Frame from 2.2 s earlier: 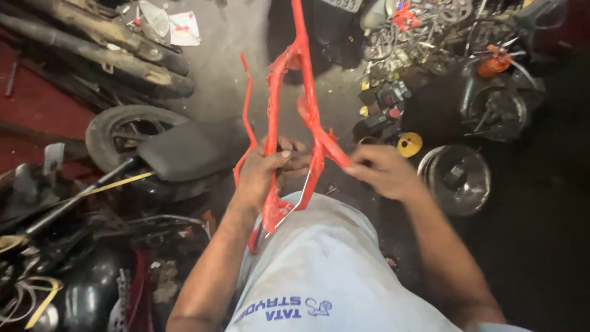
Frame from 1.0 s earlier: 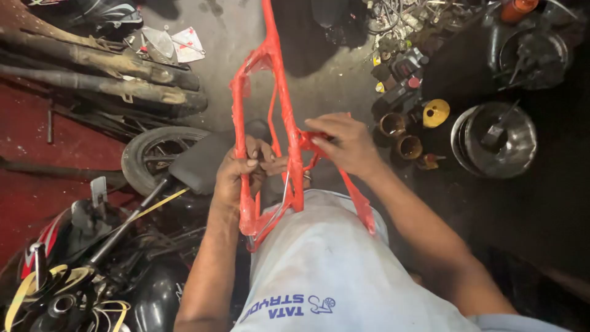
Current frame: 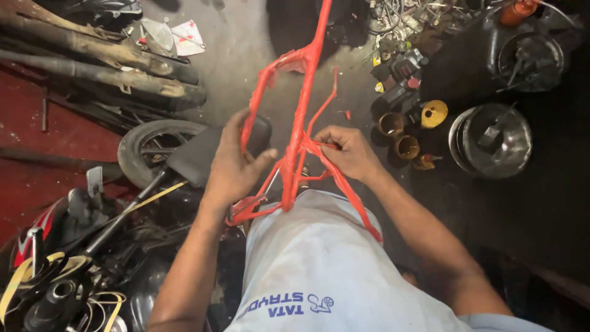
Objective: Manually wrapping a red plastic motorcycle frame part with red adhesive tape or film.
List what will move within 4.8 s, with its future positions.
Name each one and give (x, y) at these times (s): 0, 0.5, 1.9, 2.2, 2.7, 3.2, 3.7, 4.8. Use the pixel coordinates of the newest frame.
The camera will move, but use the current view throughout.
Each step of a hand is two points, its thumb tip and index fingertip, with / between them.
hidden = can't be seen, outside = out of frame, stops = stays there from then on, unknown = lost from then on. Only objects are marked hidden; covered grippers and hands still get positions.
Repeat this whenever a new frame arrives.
red-wrapped metal motorcycle guard frame: (293, 148) (304, 149) (298, 248) (284, 226) (302, 218) (317, 222) (304, 226) (304, 227)
long red plastic wrapping strip: (346, 187) (341, 206) (492, 213) (432, 205) (392, 167) (394, 176) (384, 186) (391, 194)
left hand: (268, 151)/(246, 111) (304, 168)/(295, 147) (269, 170)/(265, 159) (243, 147)/(241, 140) (262, 150)/(253, 107) (330, 170)/(329, 163) (322, 174)/(328, 167) (322, 176)/(326, 170)
right hand: (316, 148)/(314, 147) (319, 161)/(320, 154) (434, 225)/(434, 202) (365, 188)/(353, 186) (347, 156)/(328, 160) (355, 189)/(352, 175) (349, 185)/(351, 185) (344, 182)/(339, 178)

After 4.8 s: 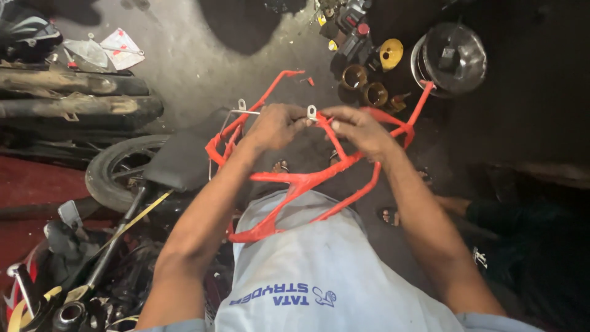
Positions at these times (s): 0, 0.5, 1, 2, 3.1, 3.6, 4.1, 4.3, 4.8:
long red plastic wrapping strip: (380, 116) (384, 114) (409, 96) (389, 92) (384, 84) (381, 99) (379, 93) (376, 102) (379, 108)
left hand: (308, 123)/(310, 116) (312, 126)/(312, 117) (316, 129)/(308, 125) (316, 120)/(301, 129) (302, 114)/(292, 129) (310, 112)/(300, 122) (309, 111)/(299, 123) (310, 114)/(296, 126) (314, 116)/(299, 130)
right hand: (331, 120)/(325, 120) (335, 124)/(330, 124) (336, 132)/(336, 130) (331, 132)/(329, 126) (433, 133)/(434, 127) (333, 140)/(331, 132) (324, 131)/(321, 134) (340, 123)/(335, 128) (324, 137)/(324, 139)

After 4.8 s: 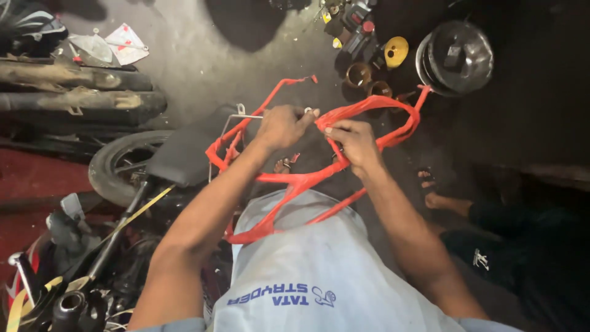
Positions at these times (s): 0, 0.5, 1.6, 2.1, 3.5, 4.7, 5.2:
long red plastic wrapping strip: (383, 102) (383, 133) (417, 61) (325, 93) (288, 101) (289, 89) (296, 91)
right hand: (327, 131)/(326, 134) (356, 136)/(358, 130) (470, 60)/(483, 26) (328, 132)/(326, 136) (323, 126)/(328, 127) (325, 138)/(325, 139) (328, 130)/(329, 135)

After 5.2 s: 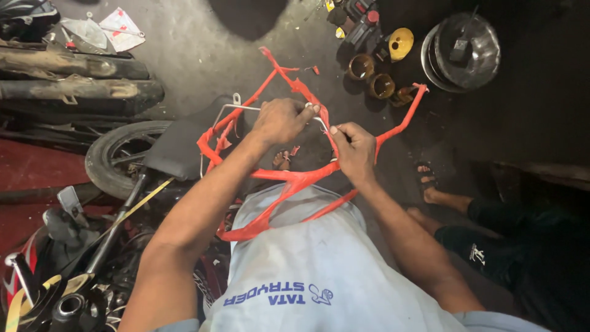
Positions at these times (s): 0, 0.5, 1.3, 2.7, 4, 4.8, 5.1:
long red plastic wrapping strip: (300, 88) (287, 96) (320, 131) (326, 130) (326, 97) (330, 97) (328, 112)
left hand: (318, 107)/(303, 124) (313, 110)/(302, 121) (317, 104)/(306, 119) (306, 98)/(295, 114) (317, 106)/(304, 118) (315, 108)/(301, 122) (326, 119)/(299, 131)
right hand: (332, 129)/(333, 134) (328, 121)/(331, 126) (328, 139)/(329, 137) (343, 121)/(337, 120) (339, 135)/(340, 137) (336, 129)/(331, 130) (343, 122)/(337, 139)

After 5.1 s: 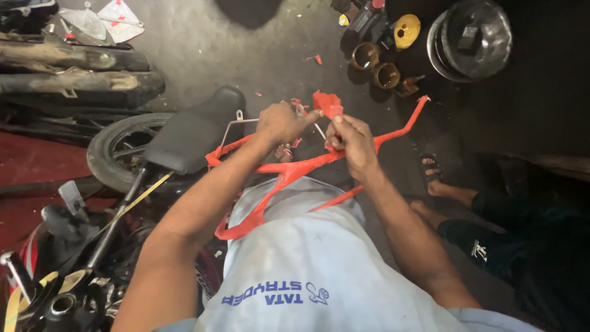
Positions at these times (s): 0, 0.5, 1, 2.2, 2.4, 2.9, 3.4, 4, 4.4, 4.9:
red-wrapped metal motorcycle guard frame: (295, 169) (304, 176) (297, 163) (288, 174) (286, 181) (303, 209) (294, 255) (276, 208) (283, 184) (266, 152)
long red plastic wrapping strip: (327, 104) (348, 137) (453, 48) (320, 110) stops
left hand: (321, 115)/(295, 127) (335, 120)/(308, 132) (304, 111)/(282, 129) (299, 111)/(280, 124) (276, 112)/(268, 113) (198, 142)/(203, 147) (217, 193)/(202, 165) (285, 263)/(262, 233) (289, 228)/(283, 220) (272, 195)/(278, 192)
right hand: (338, 118)/(332, 135) (376, 141)/(371, 160) (542, 211)/(530, 212) (312, 176)/(314, 146) (309, 179)/(315, 158) (333, 201)/(342, 175) (354, 233)/(345, 218) (293, 151)/(265, 127) (285, 169)/(277, 163) (281, 152)/(247, 131)

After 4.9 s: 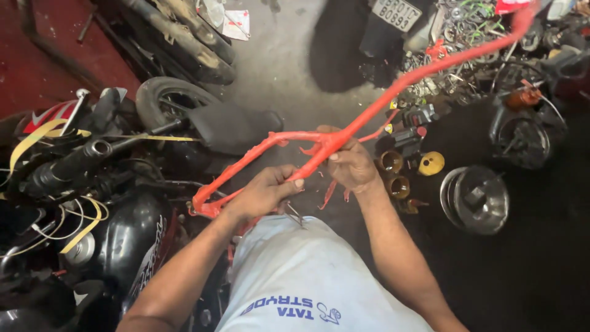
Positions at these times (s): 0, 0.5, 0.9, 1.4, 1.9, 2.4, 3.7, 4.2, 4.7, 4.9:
red-wrapped metal motorcycle guard frame: (323, 152) (319, 126) (331, 120) (326, 113) (321, 114) (322, 121) (265, 245) (252, 317) outside outside
left hand: (305, 184)/(306, 188) (313, 142)/(309, 151) (325, 131)/(310, 144) (322, 128)/(320, 130) (321, 127)/(318, 130) (324, 136)/(323, 136) (274, 253)/(273, 242) (261, 328)/(276, 329) outside outside
right hand: (334, 158)/(319, 130) (334, 128)/(326, 127) (362, 133)/(358, 138) (340, 112)/(348, 77) (336, 124)/(330, 101) (331, 67)/(337, 70) (270, 218)/(271, 218) (266, 250)/(254, 236) outside outside

